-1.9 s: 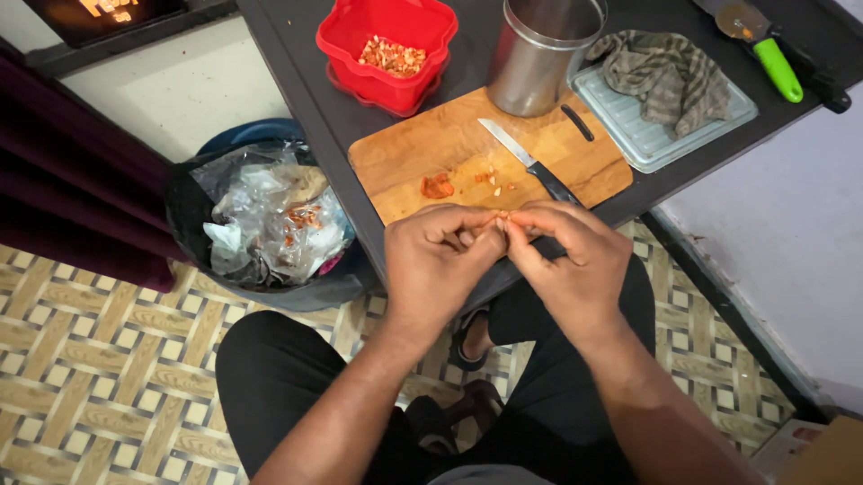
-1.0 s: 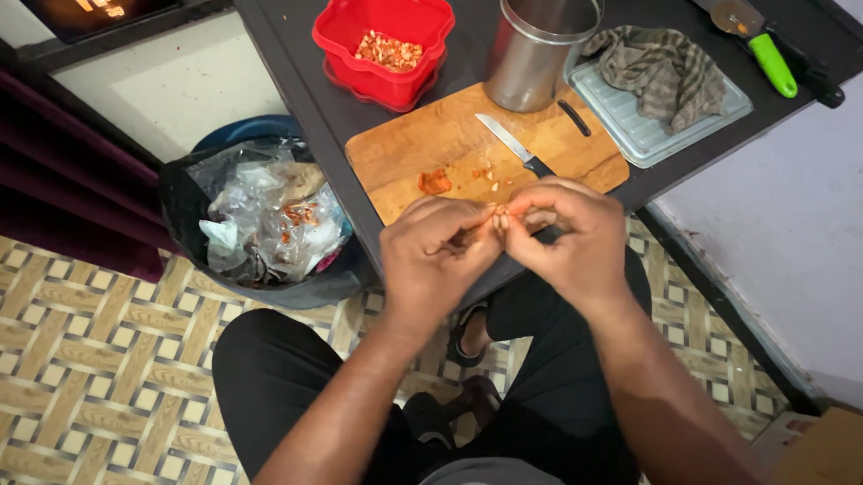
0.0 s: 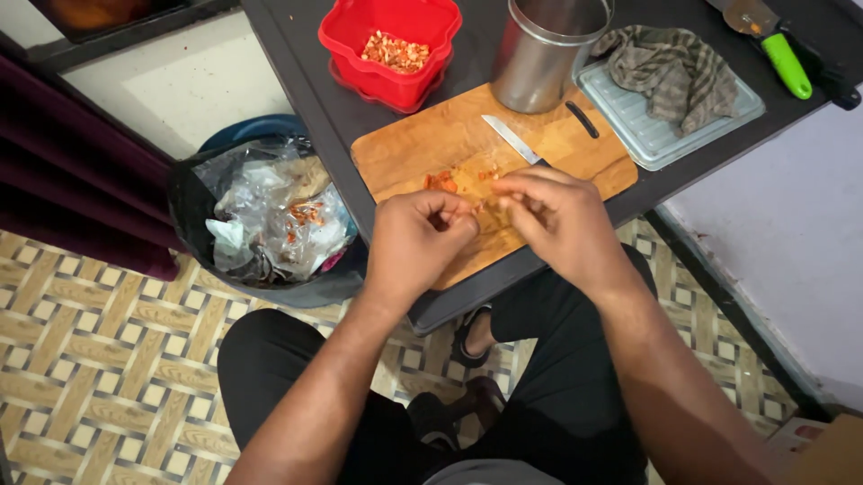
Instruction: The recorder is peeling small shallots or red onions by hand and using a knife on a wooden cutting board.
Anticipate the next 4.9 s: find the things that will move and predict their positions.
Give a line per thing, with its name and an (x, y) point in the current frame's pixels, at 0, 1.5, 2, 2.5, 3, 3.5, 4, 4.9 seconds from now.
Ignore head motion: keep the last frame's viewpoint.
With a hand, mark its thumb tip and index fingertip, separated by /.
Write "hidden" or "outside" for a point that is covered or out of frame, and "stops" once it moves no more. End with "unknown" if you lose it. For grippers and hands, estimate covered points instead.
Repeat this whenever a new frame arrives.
small orange-skinned food piece: (476, 207) (493, 209) (490, 216) (468, 197) (477, 208) (484, 202) (467, 202) (498, 171)
left hand: (470, 219)/(469, 218) (481, 218)/(493, 197) (487, 230)/(479, 209) (465, 205)/(462, 201) (473, 215)/(477, 209) (482, 211)/(474, 193) (468, 207)/(468, 206) (455, 196)/(463, 201)
right hand: (508, 206)/(497, 189) (504, 208)/(506, 203) (498, 218)/(494, 216) (505, 199)/(491, 177) (489, 212)/(484, 200) (494, 201)/(491, 189) (478, 212)/(478, 195) (507, 170)/(502, 154)

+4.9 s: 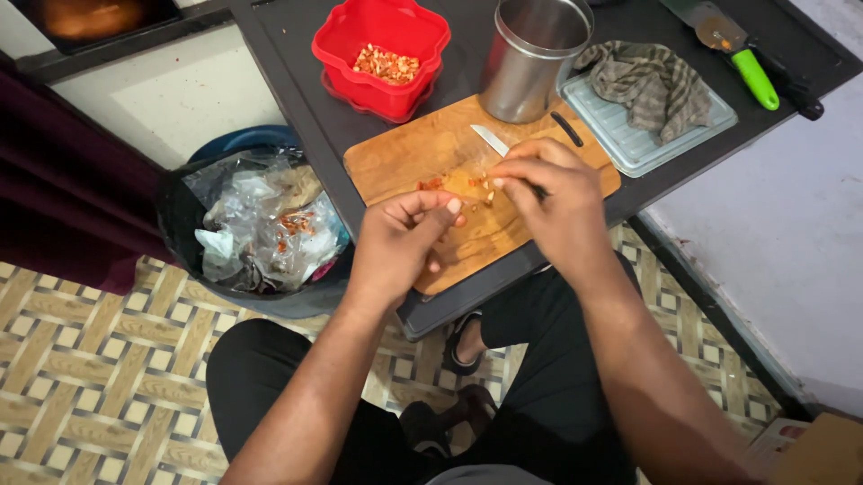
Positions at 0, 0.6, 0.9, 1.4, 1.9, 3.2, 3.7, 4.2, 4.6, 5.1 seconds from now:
small pale peeled bits: (488, 194) (488, 194) (484, 177) (478, 148) (471, 117) hidden hidden hidden hidden hidden
left hand: (452, 204)/(459, 210) (262, 176)/(262, 160) (284, 183)/(283, 156) (391, 161)/(393, 142) (384, 158)/(388, 143) stops
right hand: (502, 180)/(497, 164) (499, 170)/(484, 158) (488, 197)/(466, 182) (483, 214)/(477, 204) (488, 125)/(479, 115) (516, 191)/(500, 178) (450, 204)/(451, 181) (444, 52)/(451, 35) (463, 115)/(442, 106) (483, 176)/(450, 156)

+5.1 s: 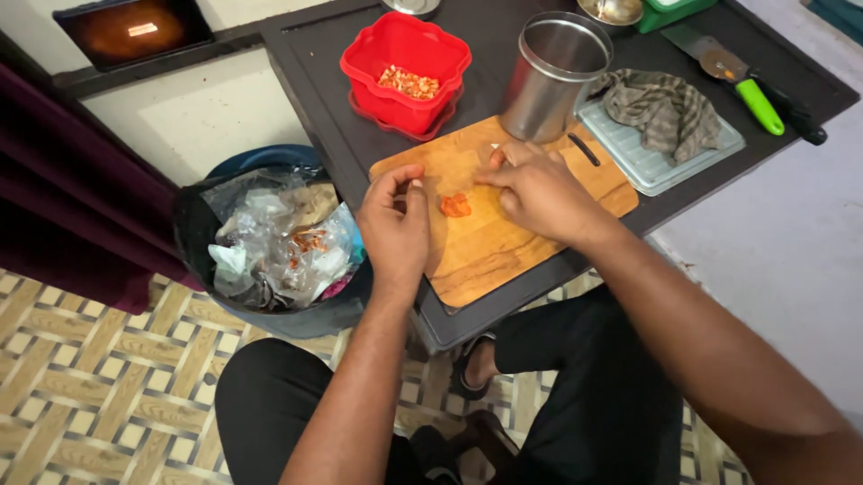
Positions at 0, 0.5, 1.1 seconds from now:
right hand: (506, 196)/(474, 176) (487, 121)/(479, 112) (425, 25)/(412, 16)

